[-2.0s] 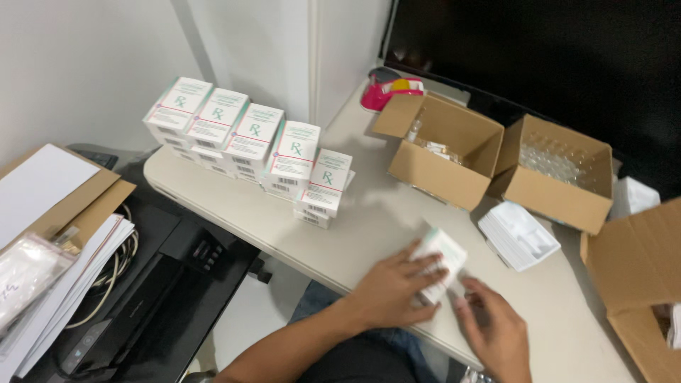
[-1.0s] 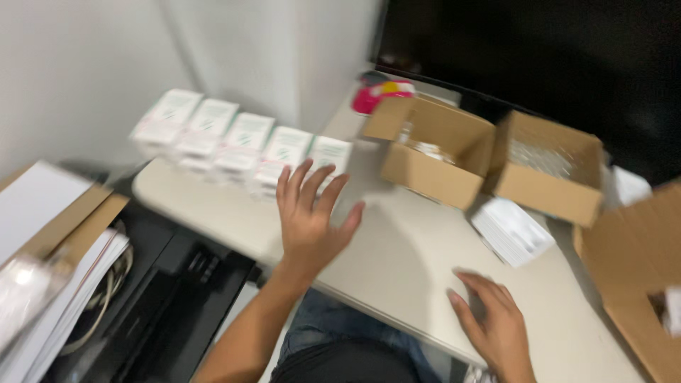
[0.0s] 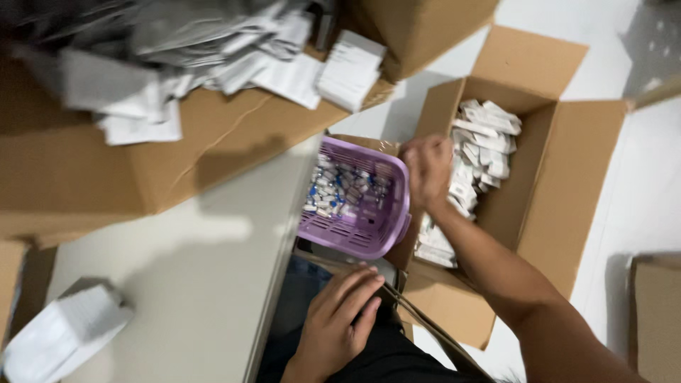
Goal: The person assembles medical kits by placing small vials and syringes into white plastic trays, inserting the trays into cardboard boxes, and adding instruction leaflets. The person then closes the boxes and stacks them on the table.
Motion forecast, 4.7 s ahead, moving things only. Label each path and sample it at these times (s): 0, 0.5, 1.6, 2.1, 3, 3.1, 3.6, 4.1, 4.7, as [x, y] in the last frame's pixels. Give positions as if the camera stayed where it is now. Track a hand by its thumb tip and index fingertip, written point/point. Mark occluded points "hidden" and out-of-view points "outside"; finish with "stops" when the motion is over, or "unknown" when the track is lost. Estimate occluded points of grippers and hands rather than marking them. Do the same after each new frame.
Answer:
open white Rx medicine box: hidden hidden hidden hidden [476, 185] [401, 224] outside stops
left hand: [379, 300]/[377, 277] [387, 260]/[385, 240] [380, 250]/[379, 235] [384, 252]/[382, 239] [381, 359]/[348, 291] outside/[309, 343] outside [299, 318]/[272, 308] [312, 320]/[296, 316]
right hand: [412, 151]/[413, 147] [427, 205]/[447, 196] [403, 226]/[407, 221] [411, 216]/[413, 218] [473, 113]/[468, 115] [411, 169]/[400, 171] [345, 248]/[344, 245] [353, 214]/[352, 202] [352, 207]/[351, 197]

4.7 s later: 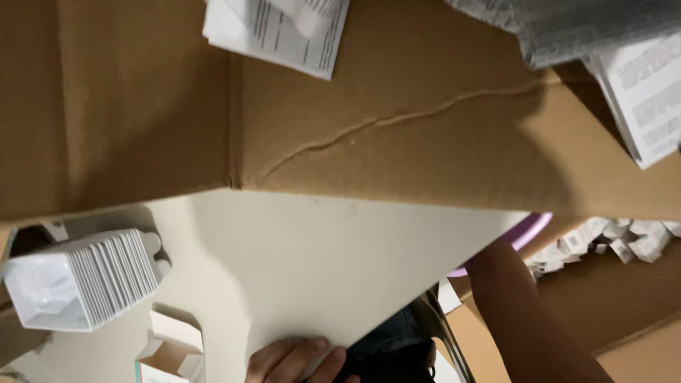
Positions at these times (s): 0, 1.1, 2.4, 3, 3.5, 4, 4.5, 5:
left hand: [357, 370]/[341, 352] [362, 369]/[344, 349] [387, 362]/[371, 334] outside outside/[164, 340] outside outside outside
right hand: [436, 179]/[441, 166] [444, 179]/[447, 165] [464, 170]/[467, 151] outside outside [198, 366]/[197, 332] outside/[164, 348] outside/[178, 373]

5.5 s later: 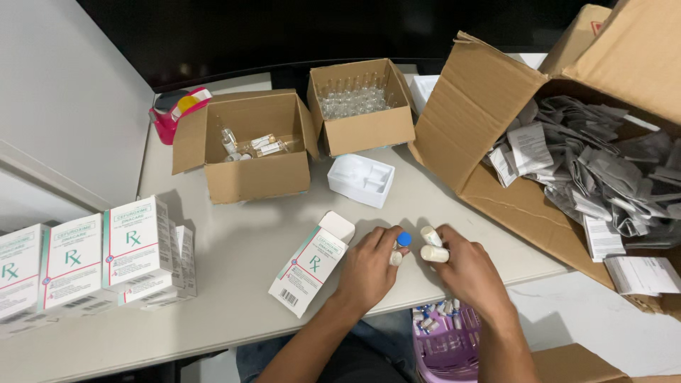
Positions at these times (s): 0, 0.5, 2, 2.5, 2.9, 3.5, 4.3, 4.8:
bunch of blue-capped vials: [416, 247] [412, 247] [418, 243] [414, 232] [419, 218] [421, 223] [423, 221] [426, 231]
left hand: [403, 253]/[400, 231] [400, 253]/[396, 230] [403, 255]/[395, 230] [398, 251]/[395, 218] [401, 231]/[393, 206] [406, 240]/[405, 219] [410, 239]/[399, 222] [430, 262]/[421, 241]
right hand: [429, 255]/[436, 241] [431, 256]/[442, 239] [434, 251]/[428, 217] [426, 246]/[418, 219] [437, 235]/[436, 204] [431, 243]/[433, 226] [421, 235]/[440, 210] [433, 247]/[418, 237]

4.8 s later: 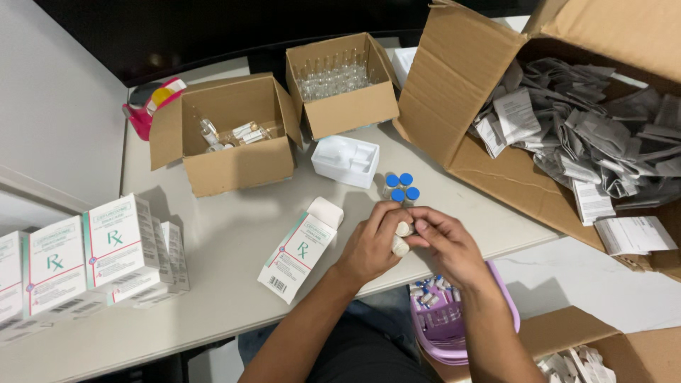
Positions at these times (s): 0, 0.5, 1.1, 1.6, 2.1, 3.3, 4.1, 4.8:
open white Rx medicine box: [300, 252] [300, 252] [300, 252] [300, 252] [300, 252] [295, 255] [280, 250] [233, 240]
bunch of blue-capped vials: [401, 207] [408, 203] [409, 201] [409, 200] [411, 192] stops
stack of white plastic trays: [345, 161] [345, 161] [345, 161] [345, 161] [345, 161] [345, 161] [345, 161] [333, 187]
left hand: [417, 239]/[406, 219] [401, 238]/[401, 218] [416, 239]/[404, 210] [413, 229]/[405, 207] [421, 233]/[380, 192] [371, 265]/[331, 214] [277, 291]/[246, 247] [319, 263]/[272, 224]
right hand: [420, 224]/[404, 215] [424, 223]/[435, 206] [417, 224]/[431, 192] [419, 222]/[426, 196] [464, 197]/[443, 180] [421, 216]/[420, 206] [311, 256]/[313, 244] [342, 214]/[352, 210]

